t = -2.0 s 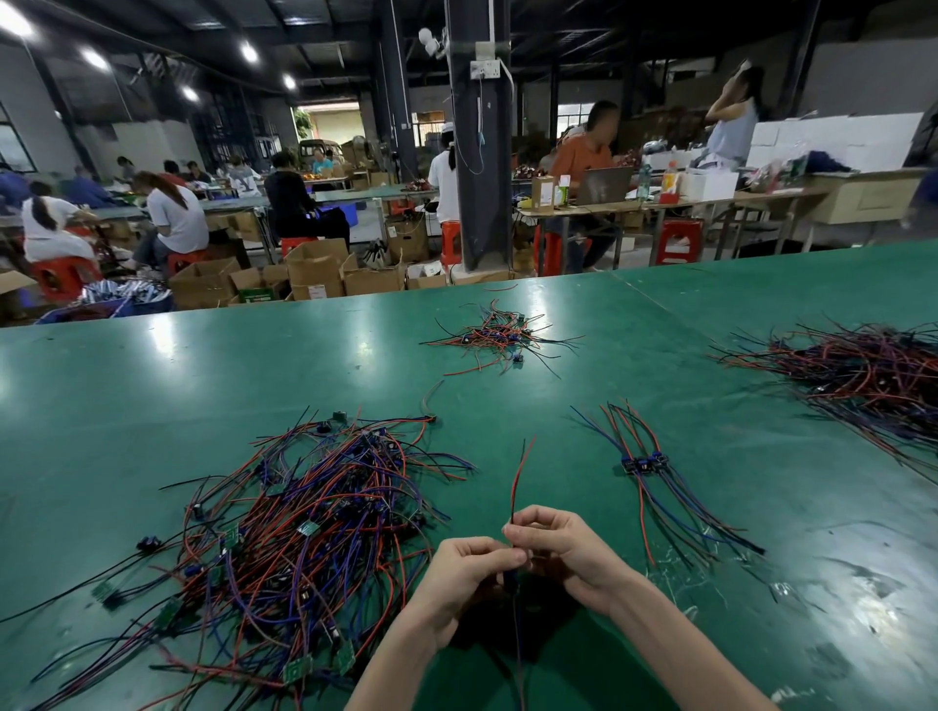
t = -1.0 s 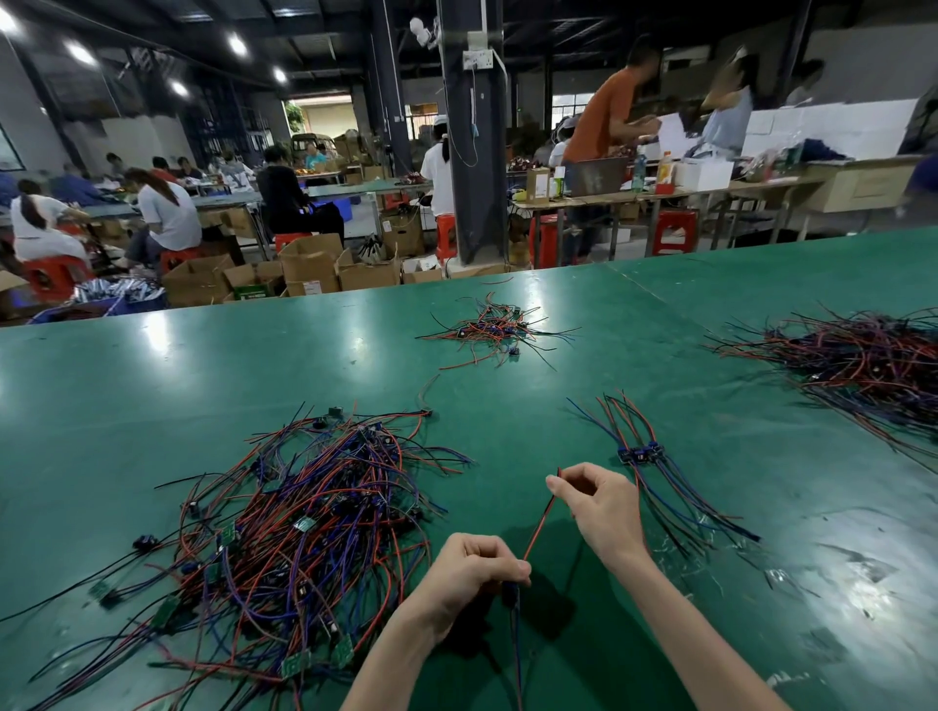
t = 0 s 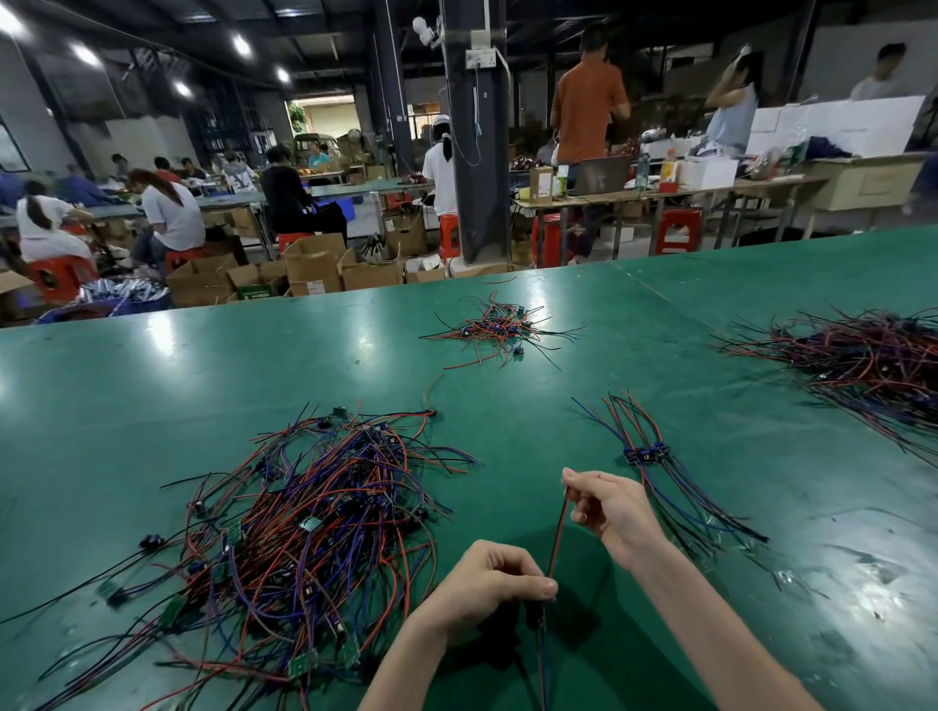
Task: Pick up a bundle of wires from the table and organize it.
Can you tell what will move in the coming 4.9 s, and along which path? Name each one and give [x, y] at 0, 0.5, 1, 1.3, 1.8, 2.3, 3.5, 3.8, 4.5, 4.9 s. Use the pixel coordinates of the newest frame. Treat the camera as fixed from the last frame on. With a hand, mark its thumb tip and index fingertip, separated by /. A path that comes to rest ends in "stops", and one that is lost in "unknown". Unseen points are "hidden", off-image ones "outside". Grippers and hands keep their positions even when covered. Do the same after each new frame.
small circuit board with red, blue and black wires: [538, 604] [532, 601] [532, 574] [523, 575] [525, 589] [482, 530] [489, 506] [479, 500] [487, 501] [487, 503]
left hand: [557, 592]/[548, 597] [551, 584]/[544, 593] [535, 560]/[528, 568] [539, 562]/[529, 572] [548, 570]/[538, 581] [480, 502]/[491, 517] [508, 525]/[511, 530] [497, 516]/[501, 523] stops
right hand: [557, 477]/[565, 486] [562, 470]/[561, 487] [507, 535]/[531, 547] [520, 511]/[538, 524] [569, 473]/[579, 490] [492, 559]/[506, 561] [498, 540]/[496, 547] [487, 550]/[490, 552] [490, 545]/[505, 555] [490, 548]/[502, 555]

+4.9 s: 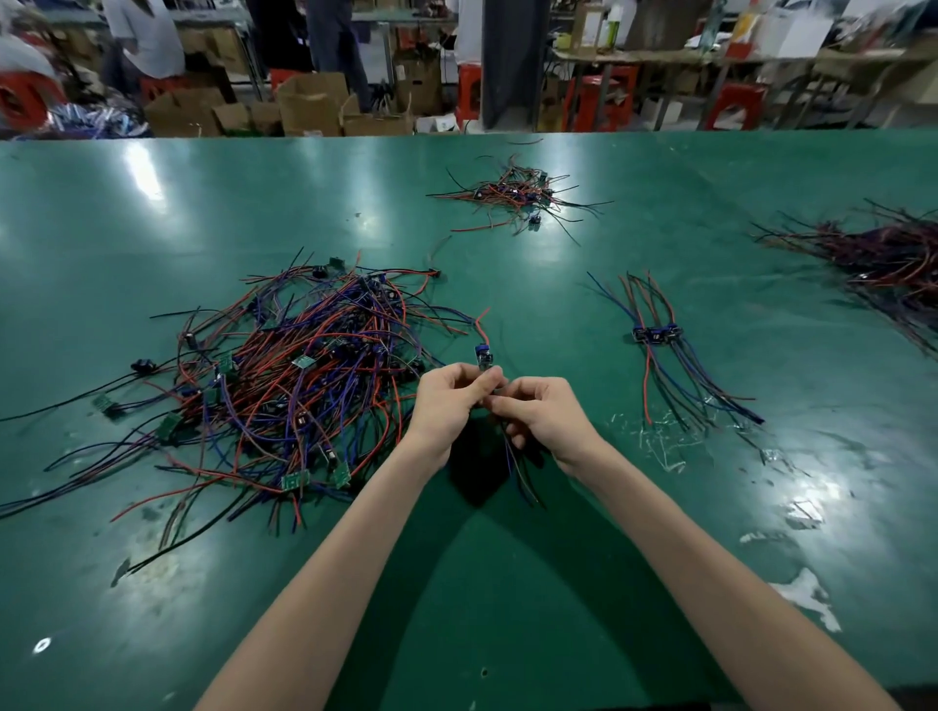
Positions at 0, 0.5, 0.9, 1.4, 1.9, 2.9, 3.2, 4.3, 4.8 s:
small circuit board with red, blue and black wires: [485, 359] [491, 360] [479, 358] [456, 355] [448, 346] [478, 352] [482, 355] [489, 359] [609, 281]
left hand: [497, 374]/[499, 385] [498, 373]/[501, 385] [488, 367]/[491, 381] [472, 362]/[475, 370] [466, 356]/[469, 368] [498, 368]/[497, 382] [500, 370]/[499, 380] [507, 373]/[501, 386] [495, 370]/[513, 364]
right hand: [483, 401]/[495, 408] [484, 404]/[498, 412] [480, 410]/[492, 412] [484, 463]/[499, 464] [491, 463]/[503, 463] [490, 388]/[494, 396] [492, 393]/[496, 393] [485, 399]/[485, 408] [601, 308]/[595, 320]

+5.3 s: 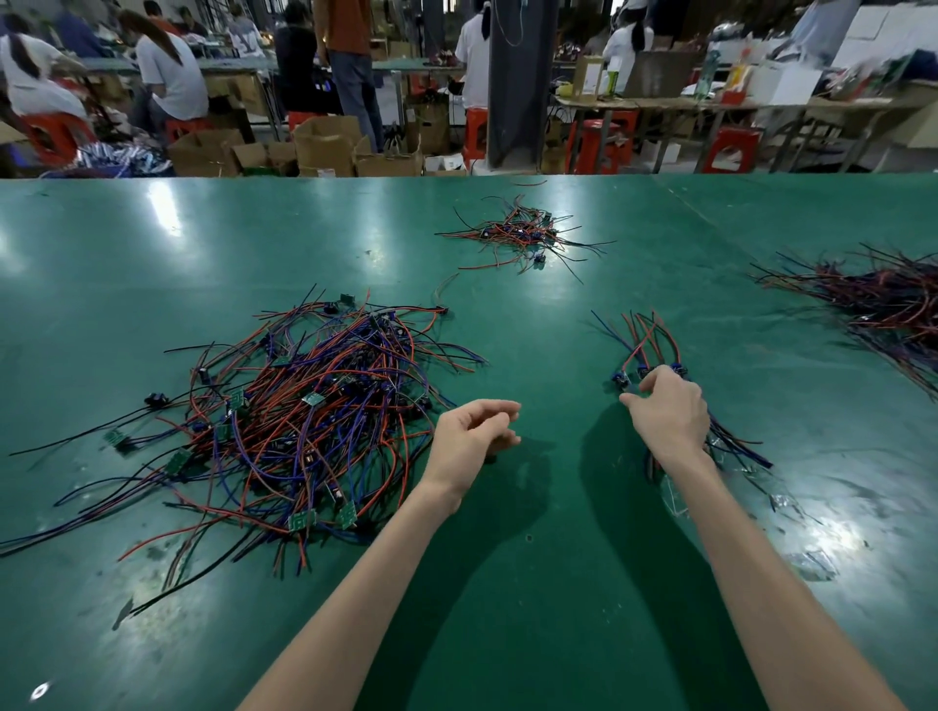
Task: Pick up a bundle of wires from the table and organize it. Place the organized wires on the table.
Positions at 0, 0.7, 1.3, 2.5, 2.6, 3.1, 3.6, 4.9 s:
small circuit board with red, blue and black wires: [314, 399] [314, 393] [315, 389] [465, 395] [465, 398] [455, 397] [491, 422] [508, 447]
left hand: [503, 418]/[519, 409] [321, 396]/[310, 382] [317, 385]/[312, 372] [454, 385]/[458, 386] [465, 389]/[469, 384] [468, 395]/[468, 389] [505, 420]/[500, 417] [515, 433]/[520, 433]
right hand: [626, 394]/[648, 388] [580, 392]/[596, 375] [525, 421]/[524, 407] [523, 406]/[513, 379] [530, 398]/[518, 383] [531, 418]/[523, 393] [505, 416]/[499, 413] [506, 416]/[525, 426]

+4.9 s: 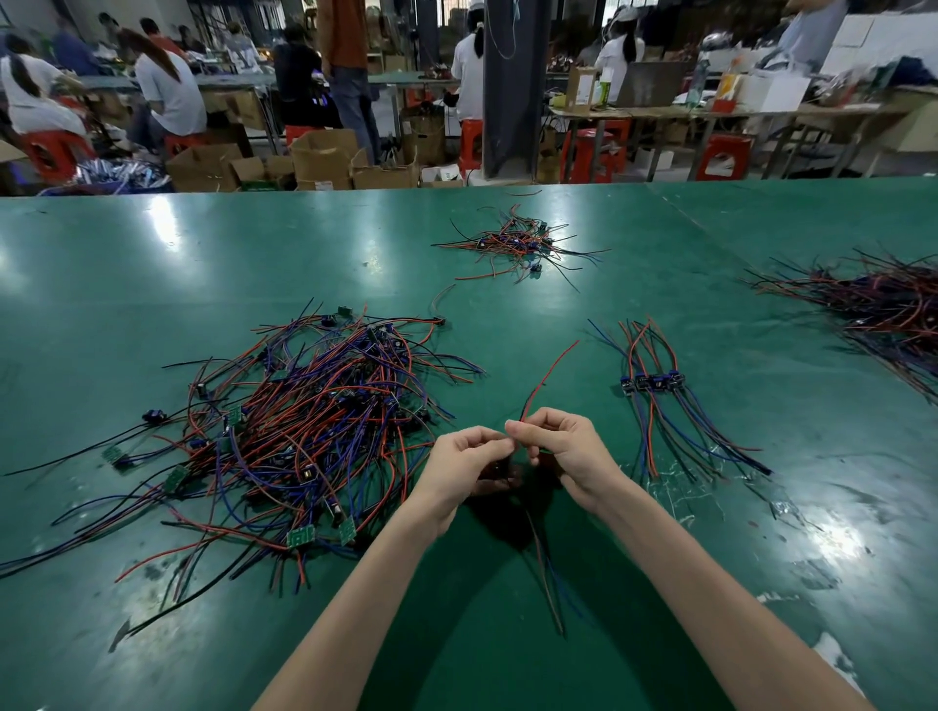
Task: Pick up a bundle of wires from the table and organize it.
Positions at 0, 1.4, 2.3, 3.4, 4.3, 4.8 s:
small circuit board with red, blue and black wires: [507, 459] [505, 479] [488, 461] [498, 476] [503, 483] [503, 487]
left hand: [514, 445]/[519, 445] [526, 466]/[524, 472] [503, 444]/[506, 449] [520, 462]/[516, 467] [526, 468]/[520, 474] [528, 475]/[524, 481]
right hand: [505, 428]/[524, 437] [567, 383]/[575, 396] [535, 401]/[525, 417] [551, 402]/[563, 407] [578, 396]/[585, 402] [562, 399]/[574, 414]

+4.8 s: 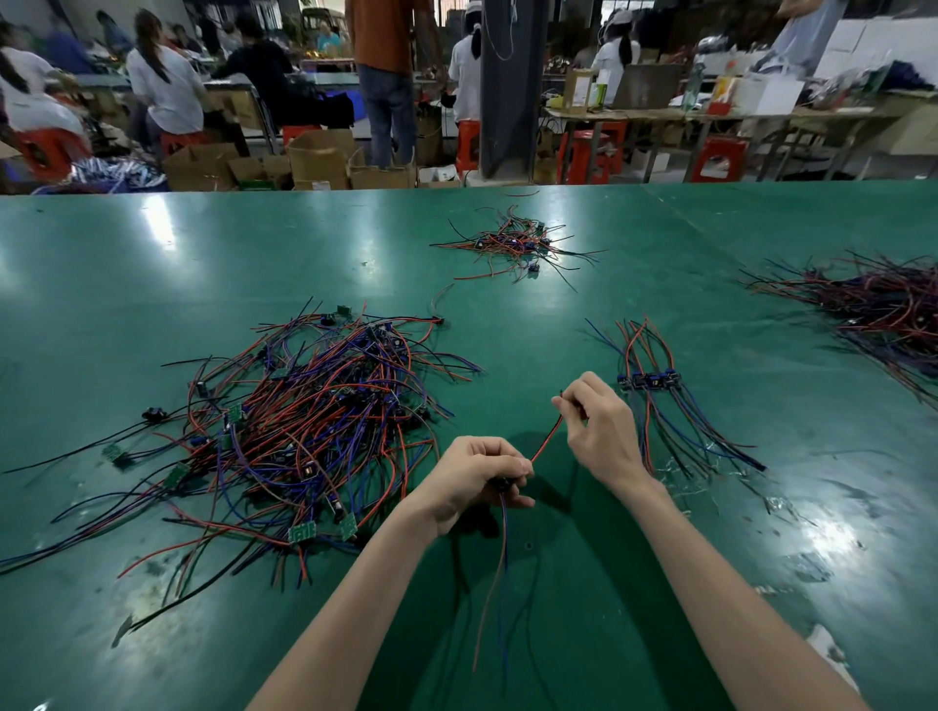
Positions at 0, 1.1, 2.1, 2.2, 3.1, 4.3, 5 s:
small circuit board with red, blue and black wires: [503, 482] [467, 433] [474, 416] [475, 416] [421, 398] [423, 393] [475, 404]
left hand: [527, 470]/[523, 476] [471, 411]/[473, 413] [495, 425]/[500, 436] [496, 427]/[501, 436] [440, 404]/[448, 407] [442, 396]/[450, 400] [493, 411]/[502, 419]
right hand: [561, 397]/[572, 411] [477, 454]/[481, 462] [482, 447]/[481, 454] [482, 446]/[484, 457] [452, 510]/[461, 504] [468, 500]/[465, 493] [483, 445]/[491, 464]

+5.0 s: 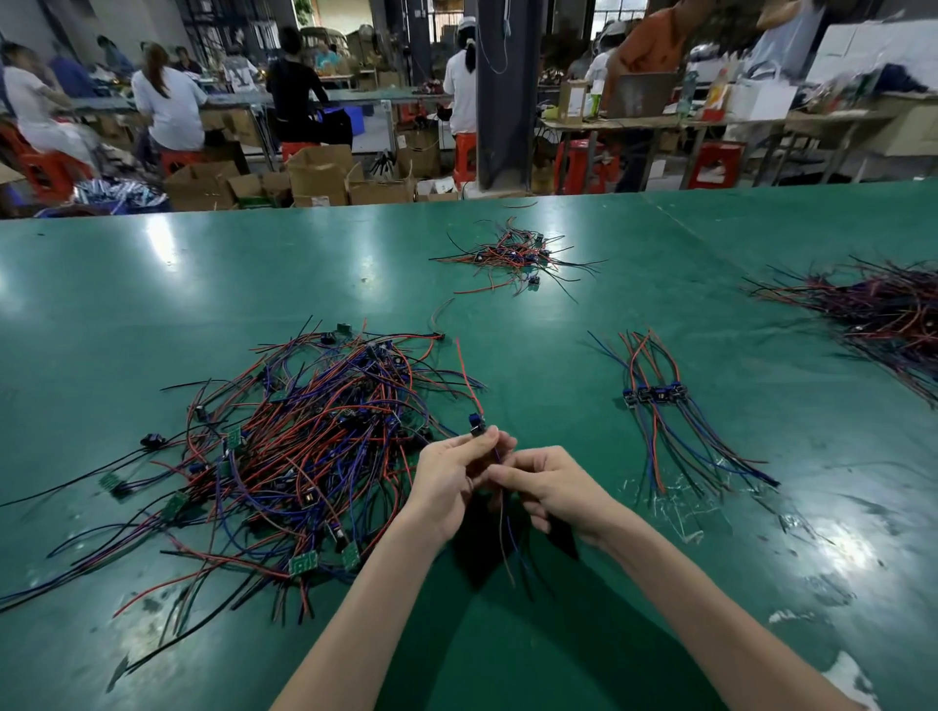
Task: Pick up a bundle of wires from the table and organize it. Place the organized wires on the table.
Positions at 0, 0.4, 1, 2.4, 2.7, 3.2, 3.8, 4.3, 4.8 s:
small circuit board with red, blue and black wires: [478, 427] [596, 383] [624, 402] stops
small circuit board with red, blue and black wires: hidden hidden hidden hidden [380, 409] [407, 386] [506, 426] [534, 448] [559, 436]
left hand: [496, 431]/[506, 440] [506, 442]/[515, 441] [501, 448]/[511, 444] [382, 428]/[381, 403] [391, 430]/[405, 414] [400, 396]/[401, 382] [502, 429]/[496, 443] [530, 456]/[524, 464] [537, 487]/[554, 495]
right hand: [487, 468]/[496, 487] [596, 412]/[593, 431] [633, 410]/[644, 417] [506, 461]/[500, 457] [506, 460]/[497, 458] [529, 443]/[514, 438] [508, 449]/[500, 421] [528, 424]/[532, 436] [551, 411]/[569, 416]

